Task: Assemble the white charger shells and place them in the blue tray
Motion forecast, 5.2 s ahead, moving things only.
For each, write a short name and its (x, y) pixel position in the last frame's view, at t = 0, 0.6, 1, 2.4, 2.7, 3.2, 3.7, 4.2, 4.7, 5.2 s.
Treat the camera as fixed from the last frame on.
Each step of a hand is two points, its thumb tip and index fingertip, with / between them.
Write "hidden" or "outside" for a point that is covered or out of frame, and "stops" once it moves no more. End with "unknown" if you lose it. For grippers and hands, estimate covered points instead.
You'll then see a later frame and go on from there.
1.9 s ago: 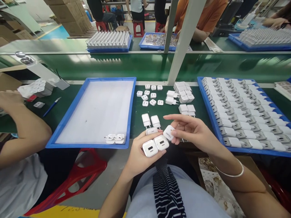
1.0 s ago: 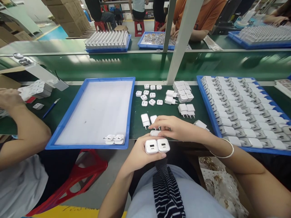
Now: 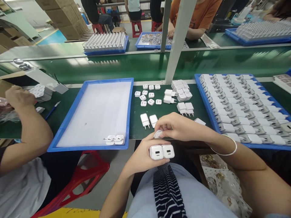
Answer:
bunch of white chargers: (162, 152) (152, 146) (154, 148) (156, 148) (149, 147) (151, 149) (152, 150) (152, 150) (153, 151) (158, 159)
stack of white charger caps: (158, 134) (153, 129) (154, 129) (153, 133) (143, 132) (144, 133) (144, 133) (144, 134) (145, 135) (153, 140)
white charger cap: hidden hidden hidden hidden (166, 128) (158, 143) (157, 143) (157, 143) (157, 145) (166, 156)
left hand: (170, 161)/(171, 145) (165, 159)/(165, 136) (166, 163)/(167, 139) (168, 158)/(165, 143) (160, 151)/(157, 134) (161, 151)/(158, 135) (160, 149)/(158, 134) (159, 149)/(159, 134) (160, 150)/(159, 136) (168, 164)/(169, 147)
right hand: (161, 133)/(159, 135) (154, 133)/(155, 128) (156, 131)/(158, 130) (154, 134)/(154, 132) (167, 128)/(163, 129) (160, 145)/(156, 142) (158, 143)/(155, 141) (157, 144)/(156, 139) (157, 145)/(161, 136) (153, 140)/(156, 139)

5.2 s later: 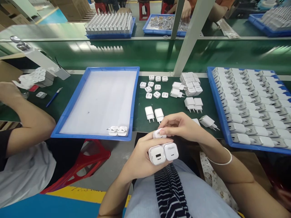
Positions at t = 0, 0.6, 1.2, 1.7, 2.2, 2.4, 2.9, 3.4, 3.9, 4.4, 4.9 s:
bunch of white chargers: (163, 154) (158, 144) (157, 146) (159, 146) (161, 147) (161, 146) (163, 145) (165, 148) (165, 149) (108, 107) (109, 109)
stack of white charger caps: (158, 134) (155, 128) (156, 128) (156, 129) (156, 130) (156, 130) (158, 129) (161, 128) (156, 128) hidden hidden
white charger cap: (171, 151) (166, 142) hidden hidden hidden hidden hidden (172, 145) hidden hidden hidden
white charger cap: hidden (169, 132) (157, 146) (158, 146) (160, 146) (160, 146) (160, 145) (157, 148) (157, 146) hidden hidden
left hand: (173, 160)/(175, 143) (170, 152)/(169, 136) (172, 151)/(168, 143) (171, 151)/(169, 143) (171, 152)/(169, 143) (172, 152)/(169, 143) (177, 152)/(174, 140) (177, 155)/(176, 137) (176, 153)/(174, 137) (133, 108)/(128, 105) unknown
right hand: (159, 134)/(161, 133) (168, 129)/(166, 130) (157, 143)/(154, 143) (156, 145)/(156, 146) (156, 145)/(156, 145) (156, 145)/(157, 145) (159, 141)/(157, 138) (168, 138)/(168, 131) (162, 142)/(160, 134) (203, 100)/(201, 99) (185, 102)/(196, 96)

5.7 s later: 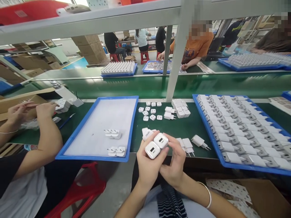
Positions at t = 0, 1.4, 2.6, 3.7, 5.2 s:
bunch of white chargers: (156, 146) (159, 158) stops
stack of white charger caps: (147, 133) (156, 141) (158, 141) (158, 143) (159, 143)
left hand: (167, 148)/(159, 132) (168, 164)/(168, 148) (171, 164)/(170, 148) (170, 165)/(170, 148) (171, 165)/(170, 156)
right hand: (156, 155)/(169, 144) (166, 154)/(163, 152) (165, 152)/(163, 151) (164, 155)/(167, 155) (163, 153)/(159, 152)

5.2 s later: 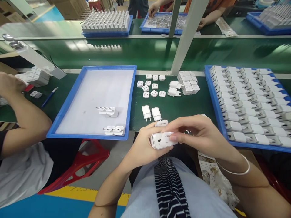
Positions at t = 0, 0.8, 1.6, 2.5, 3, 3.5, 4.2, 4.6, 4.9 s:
bunch of white chargers: (162, 140) (163, 142) (165, 144) (131, 116) hidden hidden (113, 98) stops
bunch of white chargers: (189, 121) (189, 121) (189, 121) (189, 121) (189, 121) (190, 121) (170, 128) (164, 137) (171, 152)
stack of white charger caps: (161, 124) (158, 126) (160, 128) (134, 100) hidden hidden (160, 116) (159, 120) (167, 131)
white charger cap: (169, 139) (162, 142) (164, 144) hidden hidden hidden hidden hidden hidden
left hand: (175, 147)/(175, 137) (173, 146)/(174, 140) (173, 146)/(176, 145) (135, 120)/(139, 117) unknown
right hand: (169, 137)/(163, 135) (163, 140)/(159, 137) (165, 141)/(170, 138) (186, 117)/(188, 114) (202, 121)/(204, 110) (179, 125)/(193, 111) (166, 137)/(185, 133) (181, 136)/(187, 121) (170, 128)/(168, 130)

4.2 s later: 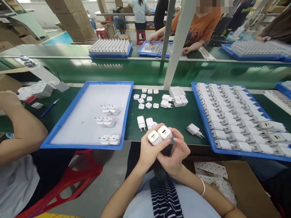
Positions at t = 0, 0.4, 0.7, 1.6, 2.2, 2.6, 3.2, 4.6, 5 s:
bunch of white chargers: (159, 136) (153, 143) (160, 157) (159, 146) (158, 146) (158, 145) (159, 146) (161, 156) (158, 149)
stack of white charger caps: (153, 125) (151, 129) (159, 139) (159, 132) (157, 131) (157, 131) (158, 131) (161, 141) (158, 136)
white charger cap: hidden hidden hidden (166, 146) (165, 146) (164, 145) (166, 147) (168, 158) (164, 150)
left hand: (171, 141)/(164, 126) (165, 149)/(165, 133) (168, 165)/(172, 150) (169, 158)/(169, 141) (168, 154)/(168, 140) (167, 154)/(168, 139) (167, 155)/(169, 142) (170, 170)/(173, 151) (167, 161)/(169, 144)
right hand: (158, 145)/(173, 140) (171, 143)/(174, 130) (160, 136)/(159, 138) (165, 145)/(163, 146) (161, 144)/(162, 147) (161, 143)/(161, 144) (164, 146)/(161, 145) (163, 138)/(163, 140) (171, 132)/(170, 134)

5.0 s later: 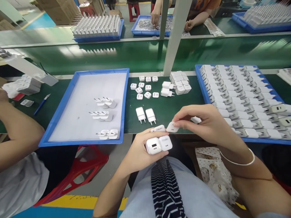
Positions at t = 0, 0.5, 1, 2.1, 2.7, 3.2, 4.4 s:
bunch of white chargers: (159, 145) (163, 148) (163, 147) (164, 147) (163, 146) (164, 147) (90, 136)
white charger cap: (165, 143) (172, 148) (172, 148) (172, 149) (171, 147) (172, 147) hidden
white charger cap: (173, 127) (160, 148) (159, 147) (161, 147) (159, 146) (159, 149) hidden
left hand: (169, 154)/(171, 137) (174, 157)/(173, 145) (173, 156)/(172, 143) (174, 155)/(172, 147) (175, 155)/(174, 138) (176, 154)/(179, 139) (89, 136)/(88, 136)
right hand: (173, 124)/(172, 127) (159, 145)/(159, 147) (157, 144)/(158, 146) (159, 145)/(163, 143) (159, 145)/(160, 134) (159, 140)/(161, 129) (164, 97)/(165, 80)

